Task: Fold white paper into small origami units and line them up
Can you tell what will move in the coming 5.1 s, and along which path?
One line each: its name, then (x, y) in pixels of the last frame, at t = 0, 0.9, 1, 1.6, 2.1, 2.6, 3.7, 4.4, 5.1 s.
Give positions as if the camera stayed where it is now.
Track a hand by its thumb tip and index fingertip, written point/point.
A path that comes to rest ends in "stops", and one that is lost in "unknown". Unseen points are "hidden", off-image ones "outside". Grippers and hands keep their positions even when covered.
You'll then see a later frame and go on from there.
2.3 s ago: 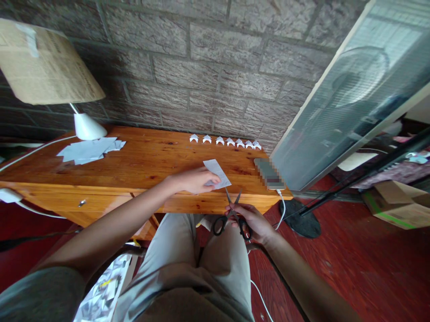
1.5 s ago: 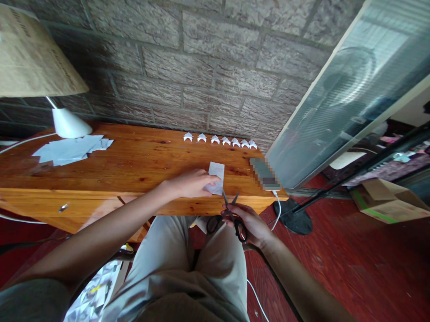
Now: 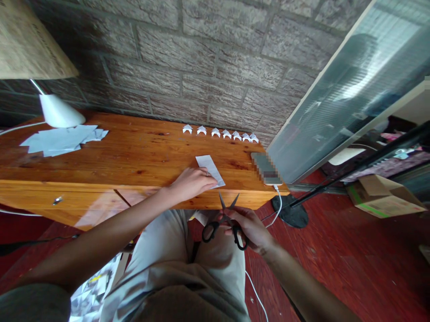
black-handled scissors: (226, 220) (222, 203) (219, 206) (222, 204) (223, 204) (224, 206) (225, 208) (235, 207) (233, 222)
right hand: (224, 209)/(221, 210) (225, 193)/(221, 195) (222, 194)/(216, 197) (224, 192)/(217, 197) (225, 193)/(218, 199) (226, 195)/(220, 200) (228, 197)/(222, 205) (239, 196)/(234, 201) (234, 209)/(227, 220)

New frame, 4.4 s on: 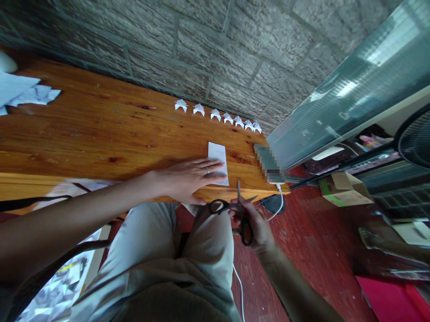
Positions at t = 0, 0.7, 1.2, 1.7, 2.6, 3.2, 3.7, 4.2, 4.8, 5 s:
black-handled scissors: (236, 207) (236, 228) (230, 225) (228, 222) (211, 211) (211, 204) (215, 206) (220, 204) stops
left hand: (204, 202)/(226, 179) (207, 187)/(212, 185) (206, 184)/(210, 184) (205, 180)/(215, 179) (200, 192)/(214, 185) (198, 195)/(215, 186) stops
right hand: (243, 196)/(235, 200) (238, 213)/(227, 224) (232, 211)/(220, 221) (229, 208)/(218, 218) (217, 197)/(206, 203) (217, 194)/(208, 198) (220, 194)/(211, 198) (223, 191)/(214, 196) stops

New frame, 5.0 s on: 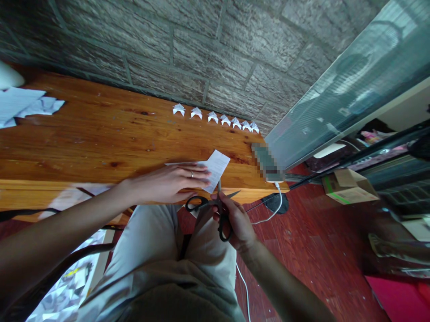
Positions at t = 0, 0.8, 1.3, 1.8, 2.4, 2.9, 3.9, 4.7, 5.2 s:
black-handled scissors: (216, 203) (221, 206) (234, 220) (219, 219) (223, 220) (219, 207) (220, 200) (224, 197) (228, 198)
left hand: (195, 194)/(212, 189) (197, 192)/(210, 189) (194, 184)/(207, 183) (197, 180)/(215, 178) (205, 177)/(220, 174) (204, 187)/(221, 181) (203, 198)/(223, 180) (205, 202)/(222, 179) (203, 203)/(223, 180)
right hand: (221, 191)/(212, 197) (226, 194)/(218, 199) (237, 207)/(228, 213) (224, 210)/(218, 211) (227, 209)/(221, 212) (222, 198)/(218, 200) (225, 191)/(219, 193) (227, 190)/(224, 192) (230, 190)/(227, 191)

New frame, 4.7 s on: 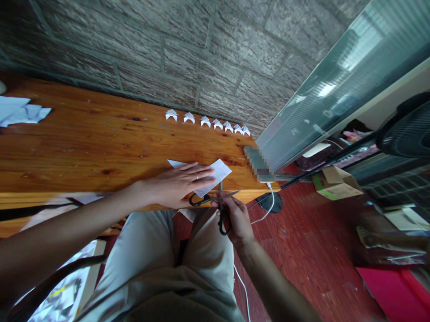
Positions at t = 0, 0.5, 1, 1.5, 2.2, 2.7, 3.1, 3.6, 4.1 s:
black-handled scissors: (218, 199) (222, 200) (223, 197) (227, 200) (228, 198) (229, 198) (236, 197) (255, 213) (254, 211)
white paper sheet with diagonal fold: (208, 177) (208, 178) (207, 177) (209, 179) (209, 180) (209, 180) (210, 180) (185, 157) (182, 161)
right hand: (222, 193)/(218, 195) (224, 192)/(221, 193) (226, 192)/(223, 193) (228, 192)/(224, 193) (232, 192)/(228, 194) (234, 192)/(229, 193) (238, 192)/(236, 192) (257, 204)/(251, 198) (257, 201)/(249, 197)

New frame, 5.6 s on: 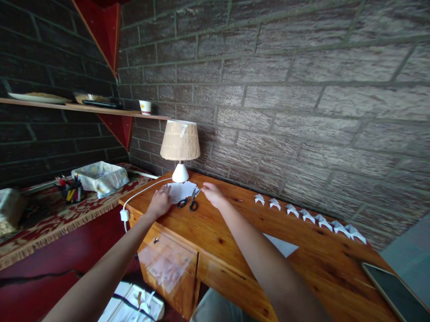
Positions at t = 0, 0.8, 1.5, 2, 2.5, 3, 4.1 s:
white paper sheet with diagonal fold: (282, 246) (270, 243) (271, 221) (273, 216) (274, 216) (278, 213) (285, 209)
left hand: (170, 195)/(173, 187) (268, 245)/(264, 235) (271, 200)/(269, 199) (279, 208)/(276, 205) (274, 200)/(272, 201) (278, 211)/(276, 206) (281, 210)/(276, 209)
right hand: (200, 190)/(200, 189) (287, 215)/(287, 218) (282, 221)/(281, 222) (288, 216)/(284, 214) (288, 217)/(285, 216) (292, 215)/(289, 214) (298, 211)/(295, 216)

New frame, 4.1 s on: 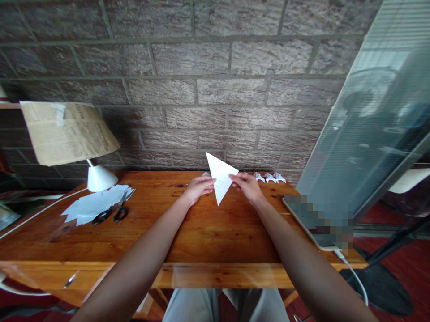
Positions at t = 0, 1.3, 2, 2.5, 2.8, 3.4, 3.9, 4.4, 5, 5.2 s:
white paper sheet with diagonal fold: (220, 176) (223, 178) (226, 174) (224, 176) (217, 176) (222, 184) (226, 180) (224, 176) (208, 183) (206, 183)
left hand: (217, 179)/(216, 179) (224, 191)/(222, 176) (218, 178)/(213, 166) (220, 181)/(217, 171) (210, 176)/(209, 172) (218, 179)/(217, 179) (217, 179)/(215, 175) (210, 176)/(203, 171) (202, 173)/(201, 173) (202, 173)/(201, 172)
right hand: (230, 175)/(231, 180) (225, 180)/(228, 183) (226, 177)/(229, 183) (226, 180)/(228, 183) (225, 187)/(225, 186) (225, 182)/(225, 181) (235, 172)/(235, 173) (240, 171)/(241, 165) (225, 198)/(216, 184) (226, 197)/(217, 185)

